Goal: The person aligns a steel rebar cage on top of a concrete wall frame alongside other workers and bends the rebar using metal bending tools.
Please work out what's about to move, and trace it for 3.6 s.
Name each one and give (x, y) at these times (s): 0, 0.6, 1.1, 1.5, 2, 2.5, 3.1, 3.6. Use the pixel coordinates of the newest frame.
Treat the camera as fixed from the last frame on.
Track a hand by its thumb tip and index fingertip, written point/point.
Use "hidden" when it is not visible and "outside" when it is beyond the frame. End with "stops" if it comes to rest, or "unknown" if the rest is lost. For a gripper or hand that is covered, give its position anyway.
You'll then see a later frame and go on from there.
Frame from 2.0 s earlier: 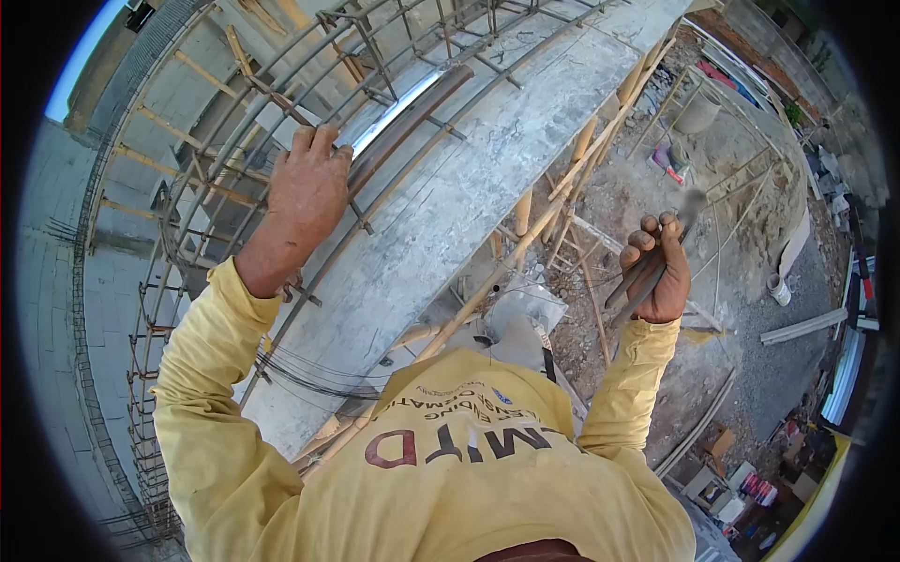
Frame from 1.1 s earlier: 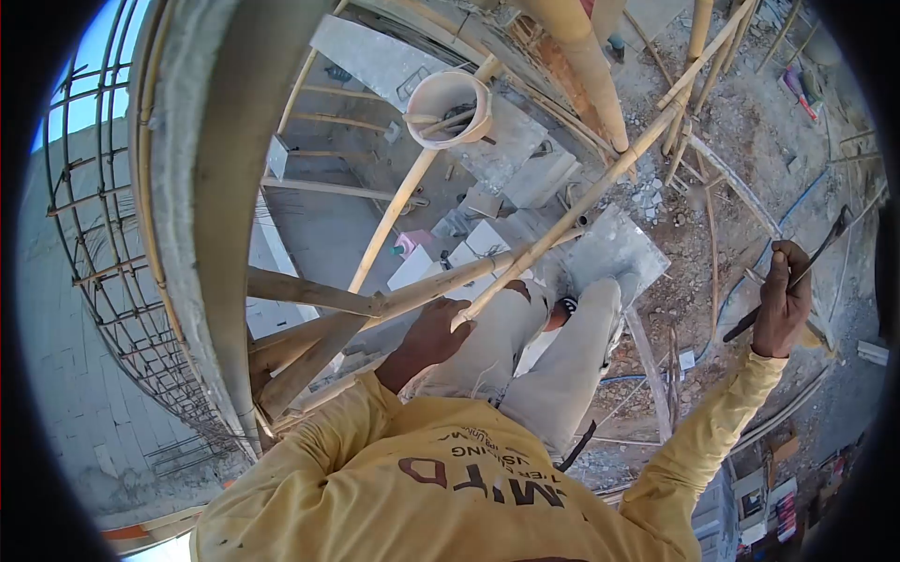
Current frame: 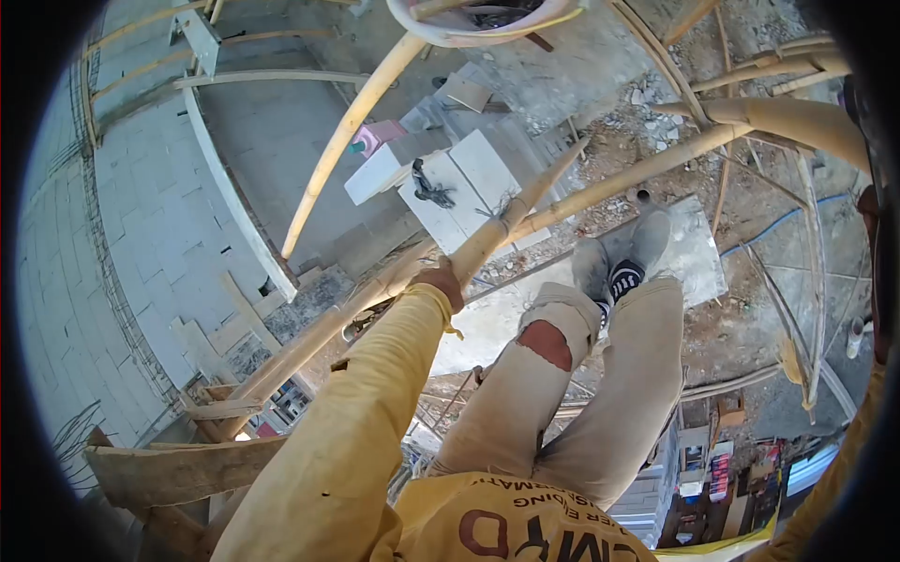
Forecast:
steel pincers: (838, 303) hidden hidden hidden (787, 51) hidden hidden hidden
left hand: (448, 302)/(437, 259) (454, 293)/(438, 266) (386, 17)/(367, 8) (388, 10)/(378, 7) (374, 5)/(367, 3) (298, 29)/(305, 32) unknown

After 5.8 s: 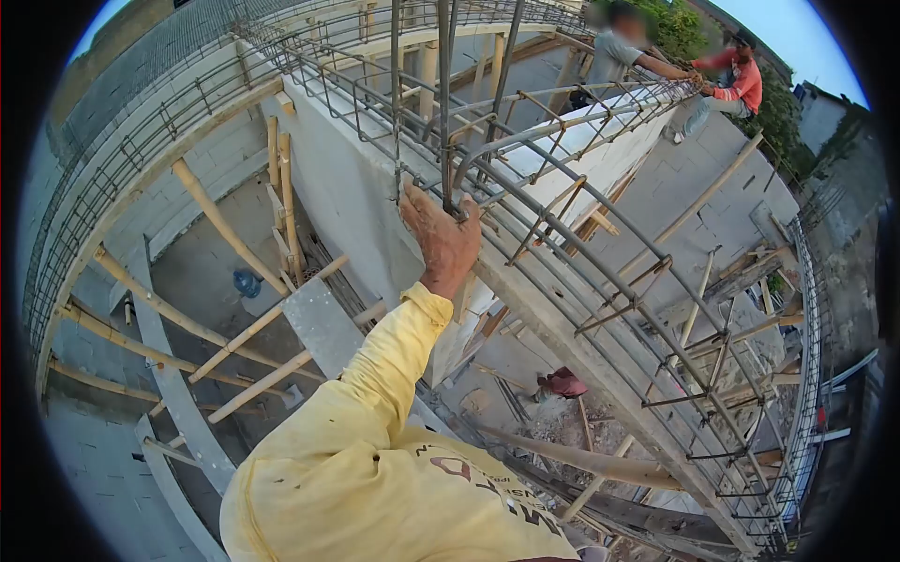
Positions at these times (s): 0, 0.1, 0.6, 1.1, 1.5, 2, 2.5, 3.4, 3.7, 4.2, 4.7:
steel pincers: hidden outside (761, 395) (747, 346) (738, 369) (747, 377) (740, 393) (745, 390) (744, 391) (746, 388) (747, 384)
left hand: (464, 200)/(404, 181) (470, 200)/(413, 178) (471, 200)/(415, 176) (438, 219)/(425, 180) (414, 194)/(420, 179) (415, 189)/(420, 175) stops
right hand: outside/(753, 561) outside/(757, 556) (721, 372)/(725, 368) (717, 349)/(720, 344) (724, 350)/(729, 345) (733, 356)/(743, 355) (740, 368)/(747, 365) (743, 368)/(750, 368) (744, 369)/(751, 370) (744, 367)/(749, 366) (743, 365)/(748, 363)

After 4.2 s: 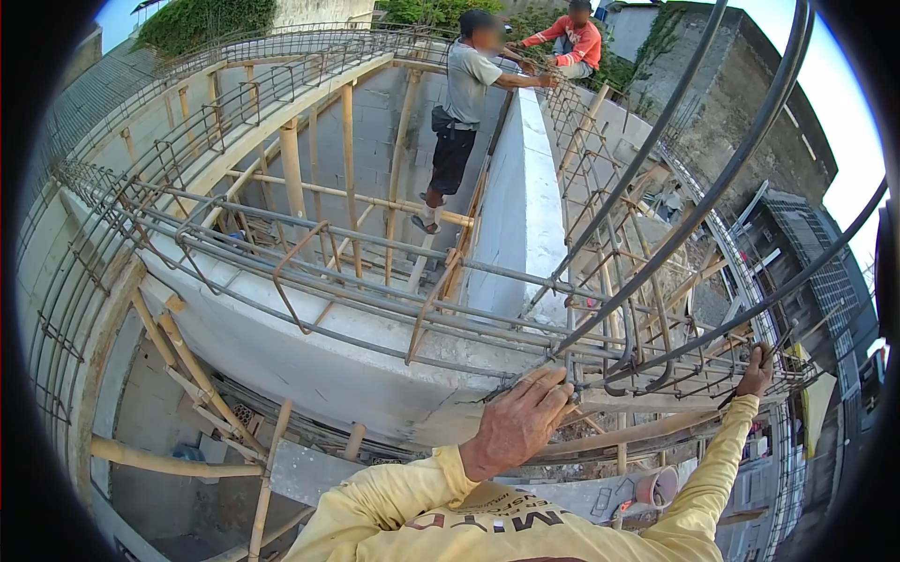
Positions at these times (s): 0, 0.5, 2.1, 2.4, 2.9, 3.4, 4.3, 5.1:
long steel rebar cage with hooked ends: (600, 200) (600, 200) (600, 200) (600, 200) (600, 200) (600, 200) (600, 200) (596, 224)

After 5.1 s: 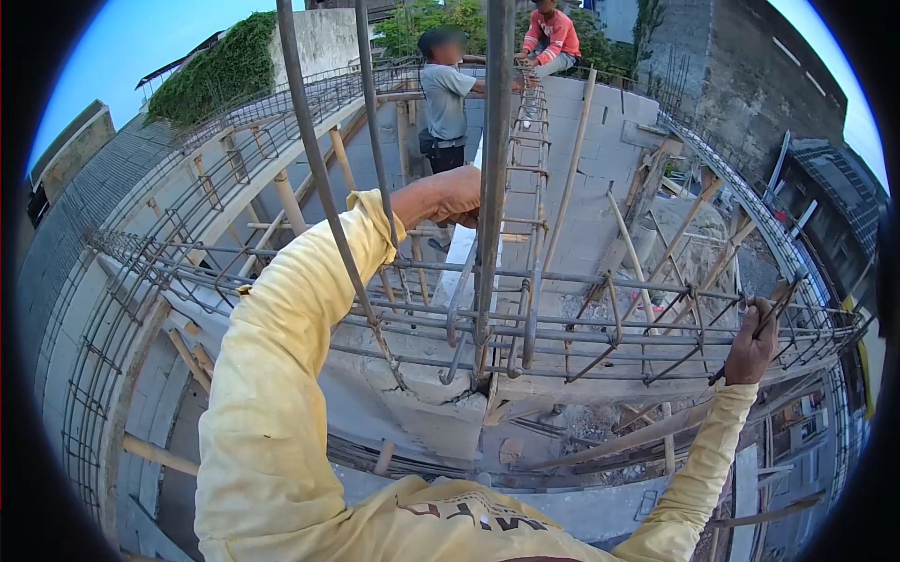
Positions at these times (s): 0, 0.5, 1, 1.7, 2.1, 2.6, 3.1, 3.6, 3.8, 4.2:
left hand: (505, 200)/(491, 211) (500, 203)/(485, 210) (489, 206)/(480, 210) (482, 200)/(472, 205) (497, 201)/(489, 211) (494, 204)/(484, 205) (494, 202)/(486, 219) (499, 218)/(500, 239) (492, 219)/(487, 242) (501, 210)/(491, 218)

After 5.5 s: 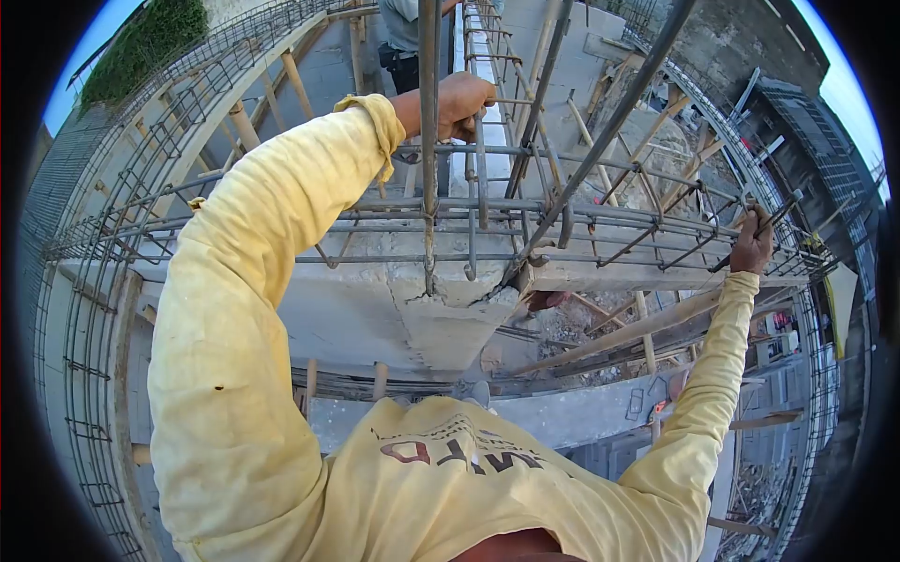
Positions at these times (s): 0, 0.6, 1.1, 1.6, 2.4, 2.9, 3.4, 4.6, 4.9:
steel pincers: (768, 223) (765, 223) (767, 224) (770, 219) (768, 222) (771, 222) (771, 223) (638, 98) (606, 78)
long steel rebar cage with hooked ends: (506, 90) (503, 92) (490, 72) stops
left hand: (495, 97)/(485, 103) (498, 92)/(489, 108) (340, 197)/(328, 185) (479, 289)/(439, 248) (482, 286)/(435, 260) stops
right hand: (752, 214)/(754, 207) (750, 214)/(751, 207) (752, 217)/(752, 209) (752, 216)/(753, 208) (752, 217)/(752, 208) (753, 218)/(753, 209) (753, 216)/(752, 208) outside (608, 105)/(612, 98)

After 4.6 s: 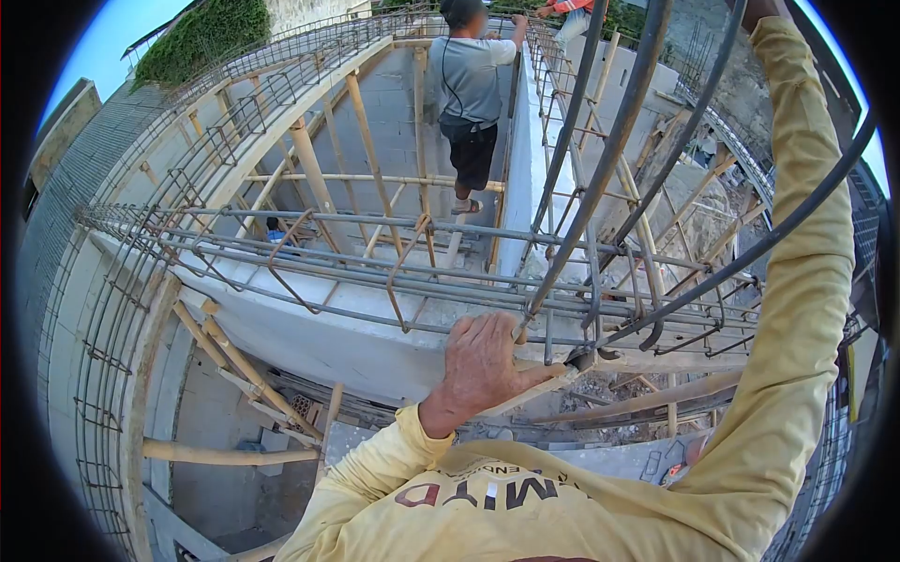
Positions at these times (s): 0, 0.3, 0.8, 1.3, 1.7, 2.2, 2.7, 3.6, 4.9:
steel pincers: (708, 183) (680, 159) (683, 32) (668, 166) (666, 212) (659, 221) hidden hidden hidden
long steel rebar cage with hooked ends: (584, 162) (584, 162) (584, 162) (584, 162) (584, 162) (583, 144) (578, 141) (560, 137) (565, 136)
right hand: outside (680, 187)/(682, 179) (692, 46)/(687, 37) (682, 192)/(677, 181) (673, 231)/(677, 224) (667, 243)/(666, 236) (669, 249)/(670, 243) (671, 255)/(671, 248) (666, 257)/(665, 251)

